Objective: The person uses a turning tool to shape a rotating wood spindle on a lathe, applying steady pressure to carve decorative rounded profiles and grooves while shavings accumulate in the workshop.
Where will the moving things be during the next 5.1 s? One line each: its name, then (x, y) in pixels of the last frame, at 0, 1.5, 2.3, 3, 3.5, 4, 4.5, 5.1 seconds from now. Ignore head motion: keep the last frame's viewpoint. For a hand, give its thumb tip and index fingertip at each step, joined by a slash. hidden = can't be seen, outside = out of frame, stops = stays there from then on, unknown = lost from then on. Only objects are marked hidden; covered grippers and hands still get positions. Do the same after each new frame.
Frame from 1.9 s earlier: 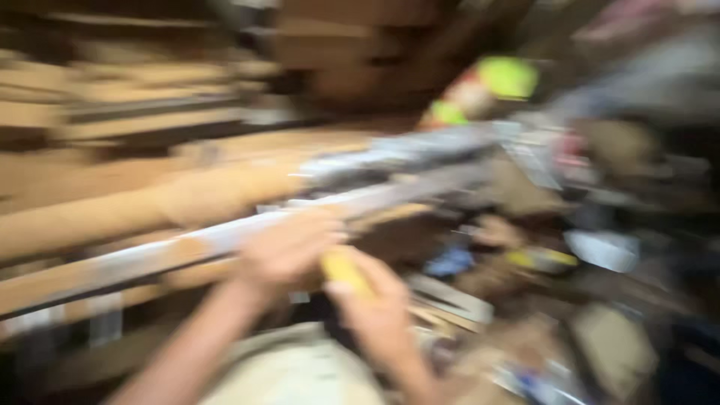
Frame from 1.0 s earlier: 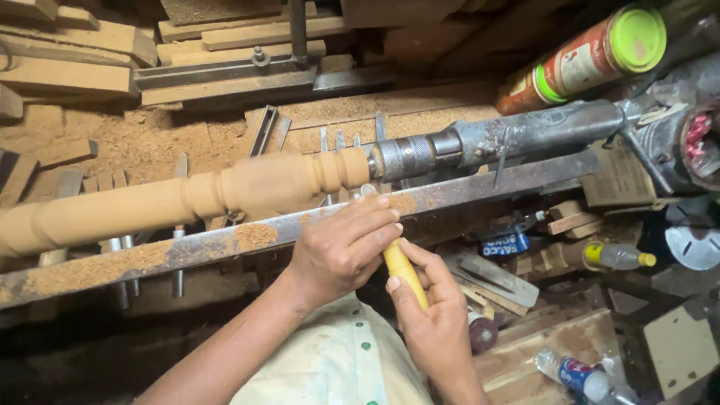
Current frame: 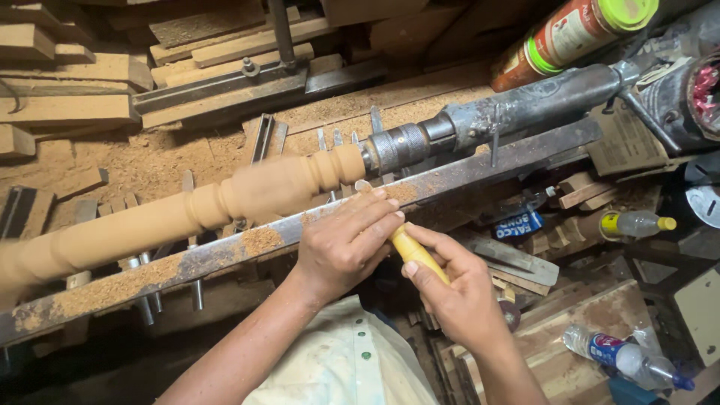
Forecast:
yellow-handled turning gouge: (403, 240) (402, 237) (389, 243) (403, 243) (406, 237) (400, 241) (391, 247) (382, 255)
left hand: (389, 236)/(398, 214) (391, 223)/(396, 209) (378, 225)/(386, 210) (391, 232)/(397, 221) (398, 227)/(402, 211) (392, 226)/(403, 211) (386, 233)/(400, 218) (388, 246)/(391, 226)
right hand: (408, 269)/(407, 231) (408, 268)/(409, 231) (388, 268)/(398, 230) (415, 268)/(412, 229) (413, 265)/(410, 229) (401, 269)/(403, 232) (389, 271)/(398, 237) (371, 269)/(390, 237)

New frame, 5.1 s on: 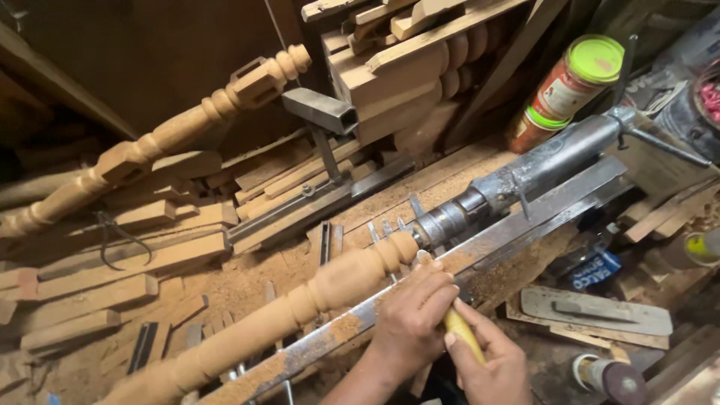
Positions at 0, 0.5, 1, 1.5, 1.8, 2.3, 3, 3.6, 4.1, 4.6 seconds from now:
yellow-handled turning gouge: (453, 318) (472, 298) (469, 291) (465, 296) (463, 300) (458, 306) (457, 313) (468, 292) (466, 292) (463, 295)
left hand: (456, 306)/(453, 287) (471, 292)/(462, 276) (463, 283)/(460, 269) (455, 283)/(456, 268) (451, 285)/(454, 271) (444, 289)/(452, 274) (448, 294)/(453, 279) (464, 284)/(456, 271) (451, 280)/(453, 270) (449, 283)/(451, 270)
right hand: (447, 337)/(457, 303) (489, 320)/(475, 291) (488, 313)/(473, 285) (481, 320)/(470, 291) (475, 323)/(468, 293) (464, 327)/(462, 297) (461, 332)/(462, 300) (488, 315)/(474, 289) (484, 316)/(471, 291) (479, 321)/(468, 293)

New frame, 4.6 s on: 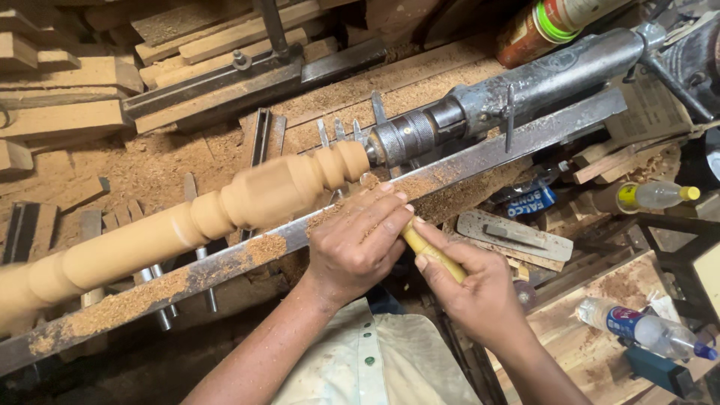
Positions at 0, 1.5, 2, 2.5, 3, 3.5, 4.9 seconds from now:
yellow-handled turning gouge: (412, 234) (394, 255) (400, 253) (403, 247) (411, 250) (419, 240) (423, 232)
left hand: (398, 220)/(406, 207) (389, 234)/(397, 220) (397, 235)/(405, 217) (400, 228)/(408, 213) (413, 238)/(412, 221) (422, 231)/(417, 215) (421, 221)/(419, 209)
right hand: (423, 263)/(417, 229) (392, 272)/(400, 238) (399, 268)/(406, 232) (402, 263)/(410, 230) (411, 268)/(415, 234) (427, 261)/(422, 225) (436, 253)/(426, 217)

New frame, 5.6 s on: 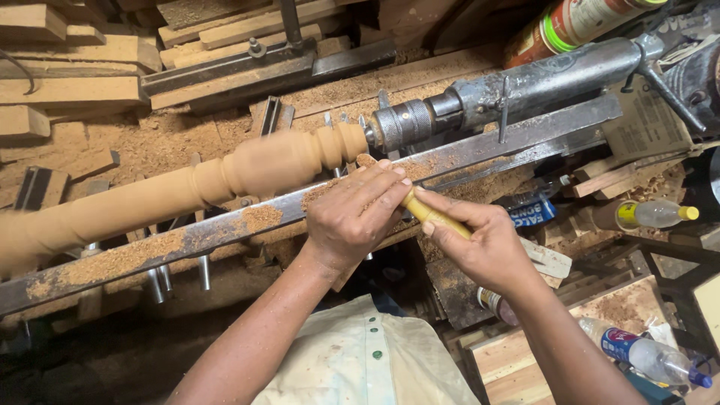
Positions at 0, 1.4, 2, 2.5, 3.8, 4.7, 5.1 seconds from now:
yellow-handled turning gouge: (414, 204) (397, 222) (387, 231) (360, 247) (381, 232) (379, 231) (369, 240)
left hand: (404, 193)/(407, 181) (387, 203)/(396, 191) (386, 209)/(391, 196) (361, 227)/(365, 210) (370, 217)/(374, 202) (370, 214)/(373, 204) (366, 224)/(366, 208)
right hand: (426, 227)/(420, 193) (399, 242)/(404, 209) (384, 245)/(395, 214) (358, 264)/(373, 227) (387, 251)/(390, 215) (386, 253)/(389, 218) (369, 257)/(378, 221)

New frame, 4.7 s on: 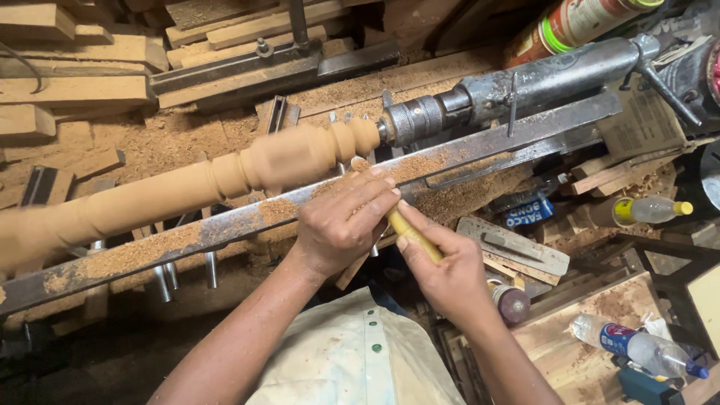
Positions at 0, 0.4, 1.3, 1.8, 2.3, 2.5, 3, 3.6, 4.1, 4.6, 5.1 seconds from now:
yellow-handled turning gouge: (397, 220) (387, 229) (381, 226) (389, 214) (404, 216) (403, 216) (392, 222) (384, 225) (379, 227) (369, 253) (243, 301)
left hand: (389, 203)/(394, 193) (386, 213)/(387, 197) (371, 210)/(377, 198) (381, 201)/(379, 192) (398, 208)/(394, 194) (399, 203)/(396, 190) (389, 209)/(389, 190) (368, 212)/(372, 198) (362, 210)/(368, 196) (361, 232)/(363, 217) (231, 291)/(227, 275)
right hand: (402, 243)/(404, 209) (386, 246)/(394, 211) (386, 249)/(389, 214) (401, 236)/(391, 201) (415, 238)/(407, 202) (411, 239)/(408, 204) (392, 242)/(396, 209) (394, 245)/(390, 208) (385, 245)/(384, 212) (372, 269)/(375, 230) (243, 322)/(263, 273)

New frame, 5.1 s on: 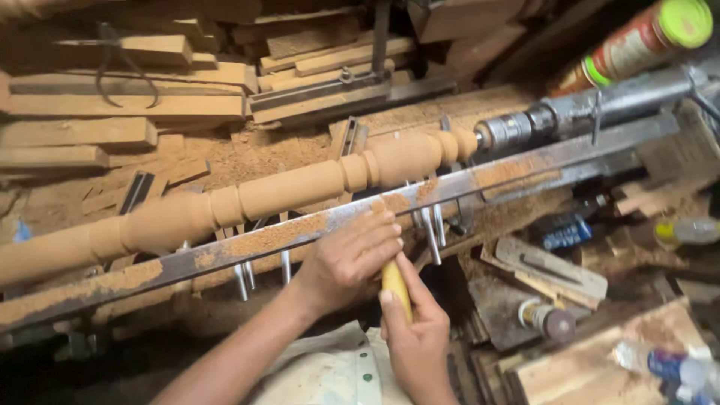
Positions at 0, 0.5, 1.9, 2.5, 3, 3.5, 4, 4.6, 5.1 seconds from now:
yellow-handled turning gouge: (391, 270) (382, 256) (398, 243) (382, 251) (364, 262) (374, 249) (380, 245) (378, 240) (369, 251)
left hand: (389, 258)/(395, 241) (380, 243)/(386, 225) (387, 228)/(395, 214) (383, 240)/(383, 221) (361, 249)/(363, 233) (367, 238)/(368, 221) (368, 237)/(371, 222) (368, 237)/(367, 221) (358, 237)/(367, 221)
right hand: (384, 292)/(394, 252) (375, 273)/(385, 238) (404, 269)/(404, 236) (380, 274)/(388, 238) (361, 284)/(368, 246) (379, 276)/(383, 240) (390, 271)/(385, 234) (393, 267)/(384, 231) (374, 277)/(375, 242)

